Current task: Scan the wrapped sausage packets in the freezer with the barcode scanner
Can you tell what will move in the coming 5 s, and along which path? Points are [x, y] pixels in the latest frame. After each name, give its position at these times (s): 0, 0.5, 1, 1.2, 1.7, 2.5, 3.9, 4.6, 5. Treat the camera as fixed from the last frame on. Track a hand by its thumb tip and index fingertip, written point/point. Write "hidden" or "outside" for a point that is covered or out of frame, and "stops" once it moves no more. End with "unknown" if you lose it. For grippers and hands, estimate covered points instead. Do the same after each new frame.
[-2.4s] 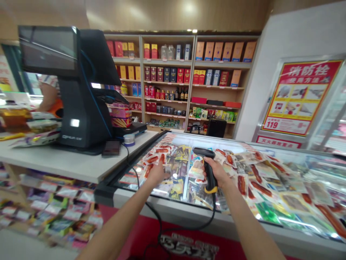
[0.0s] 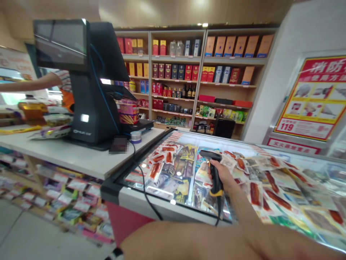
black and yellow barcode scanner: [214, 170] [216, 170] [212, 171] [213, 170] [228, 166] [216, 168] [226, 168] [230, 170] [216, 169]
wrapped red sausage packet: [168, 149] [168, 150] [186, 151] [189, 150] [192, 149] [203, 157] [203, 157] hidden hidden
wrapped red sausage packet: [155, 170] [155, 170] [155, 170] [155, 170] [155, 170] [158, 159] [191, 153] [200, 156] [200, 156]
wrapped red sausage packet: hidden hidden hidden hidden hidden hidden [169, 149] [172, 149] [182, 152]
right hand: [211, 161]/[209, 168] [213, 160]/[210, 165] [208, 159]/[205, 164] [211, 158]/[207, 164] [225, 156]/[223, 162] [214, 158]/[212, 164] [223, 157]/[222, 163] [227, 159]/[225, 165] [212, 159]/[211, 166]

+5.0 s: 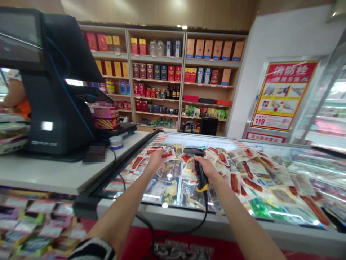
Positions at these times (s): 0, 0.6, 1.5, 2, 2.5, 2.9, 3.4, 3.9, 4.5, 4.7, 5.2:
black and yellow barcode scanner: [199, 167] [200, 167] [208, 162] [201, 162] [199, 163] [192, 166] [197, 167] [202, 163] [212, 158] [206, 156] [202, 156]
wrapped red sausage packet: [167, 154] [173, 151] [190, 156] [190, 156] [190, 156] hidden hidden hidden hidden hidden hidden
wrapped red sausage packet: [151, 152] [151, 152] [154, 151] [160, 152] [166, 153] [168, 150] [174, 147] [181, 146] [190, 150] [184, 154] [184, 154]
left hand: [165, 158]/[165, 152] [170, 155]/[171, 150] [164, 151]/[164, 148] [156, 156]/[155, 151] [162, 157]/[162, 155] [161, 157]/[164, 151] [166, 153]/[171, 146] [174, 152]/[177, 145] [189, 155]/[191, 149] [165, 148]/[164, 144] unknown
right hand: [195, 157]/[194, 164] [196, 156]/[195, 162] [206, 152]/[205, 158] [198, 153]/[197, 159] [196, 154]/[195, 160] [189, 156]/[188, 163] [193, 157]/[191, 163] [199, 153]/[198, 160] [211, 149]/[209, 155] [204, 147]/[202, 154] [200, 149]/[198, 155]

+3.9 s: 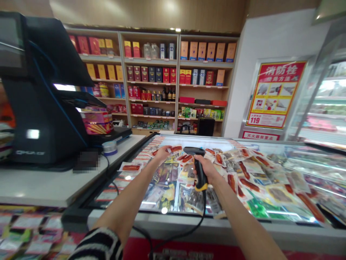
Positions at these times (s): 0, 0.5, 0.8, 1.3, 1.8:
black and yellow barcode scanner: [198, 166] [208, 161] [202, 159] [198, 159] [194, 168]
wrapped red sausage packet: [176, 149] [186, 152] [180, 157] stops
wrapped red sausage packet: [155, 152] [155, 152] [158, 150] [158, 157] [158, 165]
left hand: [170, 156]/[173, 148] [185, 158]/[187, 152] [161, 152]/[159, 148] unknown
right hand: [195, 156]/[194, 163] [206, 151]/[205, 157] [200, 150]/[198, 157] [196, 151]/[194, 158] [190, 158]/[189, 166]

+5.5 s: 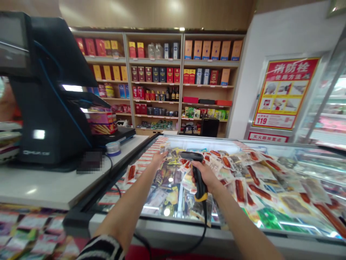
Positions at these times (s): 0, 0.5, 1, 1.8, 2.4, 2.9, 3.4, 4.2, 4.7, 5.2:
black and yellow barcode scanner: [197, 173] [201, 177] [228, 166] [200, 173] [197, 178] [196, 179] [193, 181] [228, 166] [204, 165] [152, 170]
wrapped red sausage packet: [131, 173] [131, 173] [131, 173] [135, 168] [161, 157] [158, 155] [168, 156] [199, 150] [195, 160] hidden
clear packet of dark meat: [163, 150] [178, 150] [193, 149] hidden hidden hidden hidden hidden hidden hidden
right hand: [193, 162]/[192, 168] [196, 164]/[195, 171] [224, 156]/[223, 161] [196, 162]/[196, 169] [191, 167]/[190, 173] [190, 167]/[189, 174] [188, 170]/[186, 177] [225, 156]/[223, 162] [201, 159]/[200, 163] [164, 164]/[165, 160]

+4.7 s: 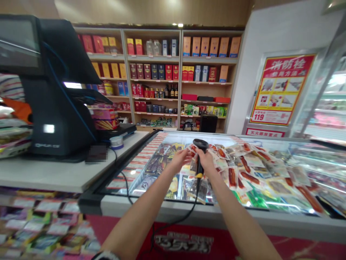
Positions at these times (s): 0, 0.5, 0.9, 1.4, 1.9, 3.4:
black and yellow barcode scanner: [200, 155] [153, 159] [155, 160] [147, 158] [115, 136] [172, 151]
left hand: [189, 148]/[191, 152] [149, 151]/[157, 159] [153, 152]/[158, 160] [148, 149]/[153, 156] [125, 128]/[124, 140] [175, 146]/[176, 152]
right hand: [197, 149]/[196, 153] [164, 155]/[165, 151] [180, 157]/[182, 154] [188, 149]/[186, 150] [198, 160]/[204, 156] [206, 142]/[207, 141]

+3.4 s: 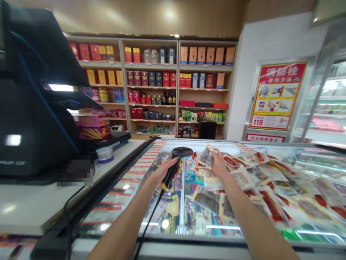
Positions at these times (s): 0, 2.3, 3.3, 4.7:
black and yellow barcode scanner: [175, 165] [103, 189] [134, 195] [113, 183]
clear packet of brown meat: [207, 157] [170, 161] [197, 161] hidden
left hand: [178, 158]/[180, 165] [113, 178]/[113, 186] [142, 182]/[145, 191] [119, 174]/[122, 181]
right hand: [213, 151]/[213, 150] [172, 168]/[171, 167] [198, 157]/[201, 158] [184, 162]/[183, 162]

